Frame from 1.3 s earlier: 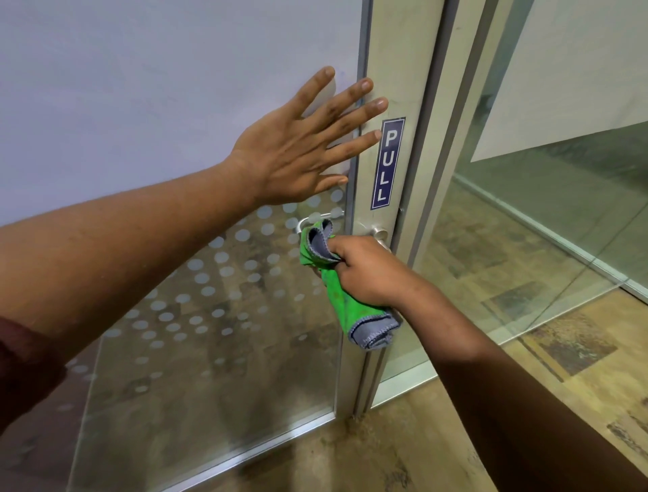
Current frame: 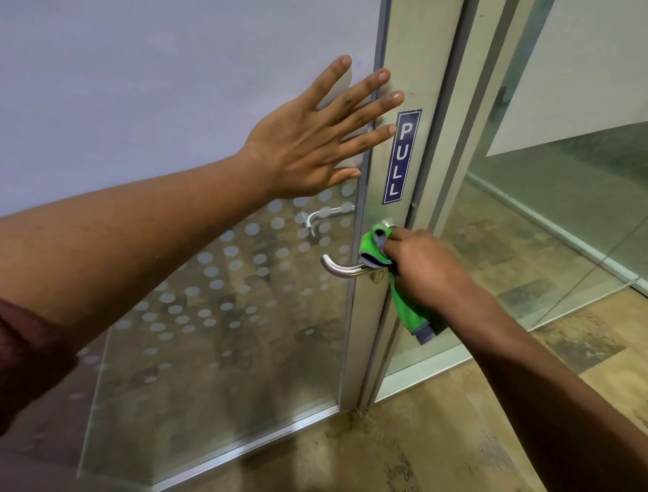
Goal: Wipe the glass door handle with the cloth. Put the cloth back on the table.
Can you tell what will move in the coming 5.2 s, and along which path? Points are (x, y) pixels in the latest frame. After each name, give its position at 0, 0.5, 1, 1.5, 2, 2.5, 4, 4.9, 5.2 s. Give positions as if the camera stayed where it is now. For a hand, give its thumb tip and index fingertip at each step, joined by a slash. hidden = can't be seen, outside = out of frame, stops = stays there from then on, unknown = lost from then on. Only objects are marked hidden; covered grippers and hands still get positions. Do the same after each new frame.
green cloth with grey edging: (397, 286) (334, 281) (407, 274) (407, 279) (371, 302) (458, 303) outside outside outside
left hand: (368, 178)/(407, 120) (367, 176)/(407, 119) (368, 174)/(407, 116) (365, 174)/(405, 114) (359, 178)/(388, 122) (448, 213)/(444, 163) outside outside outside
right hand: (397, 259)/(381, 245) (343, 253)/(325, 244) (409, 253)/(394, 249) (408, 263)/(396, 253) (372, 278)/(354, 263) (482, 270)/(472, 245) outside outside outside

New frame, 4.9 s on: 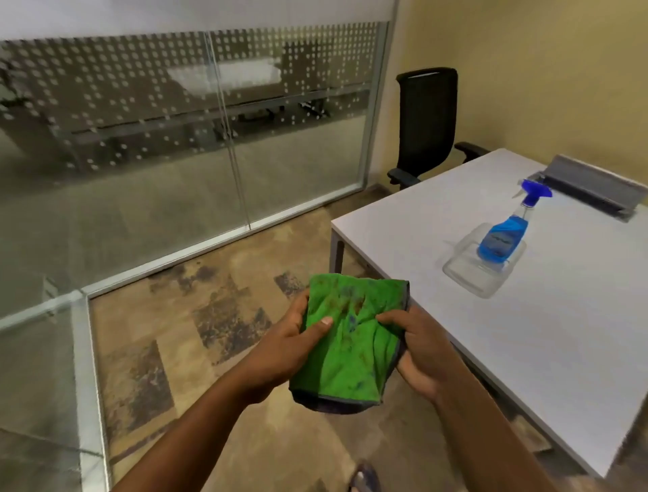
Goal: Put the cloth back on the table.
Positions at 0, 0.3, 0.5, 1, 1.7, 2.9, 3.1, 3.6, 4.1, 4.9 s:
green cloth with grey edging: (348, 341) (394, 297) (419, 283) (448, 254) (496, 204) (488, 233) (484, 222) (483, 222) (500, 233) (486, 255)
left hand: (329, 314)/(328, 285) (374, 274)/(375, 251) (401, 261)/(402, 239) (442, 230)/(448, 218) (459, 185)/(481, 206) (479, 216)/(487, 216) (488, 211)/(497, 211) (479, 207)/(484, 211) (481, 222)/(483, 224) (483, 239)/(486, 242)
right hand: (374, 318)/(358, 302) (415, 288)/(403, 270) (440, 278)/(431, 262) (464, 251)/(457, 244) (496, 201)/(509, 196) (514, 235)/(513, 224) (494, 215)/(493, 207) (508, 222)/(512, 220) (511, 236)/(523, 235) (502, 263)/(503, 261)

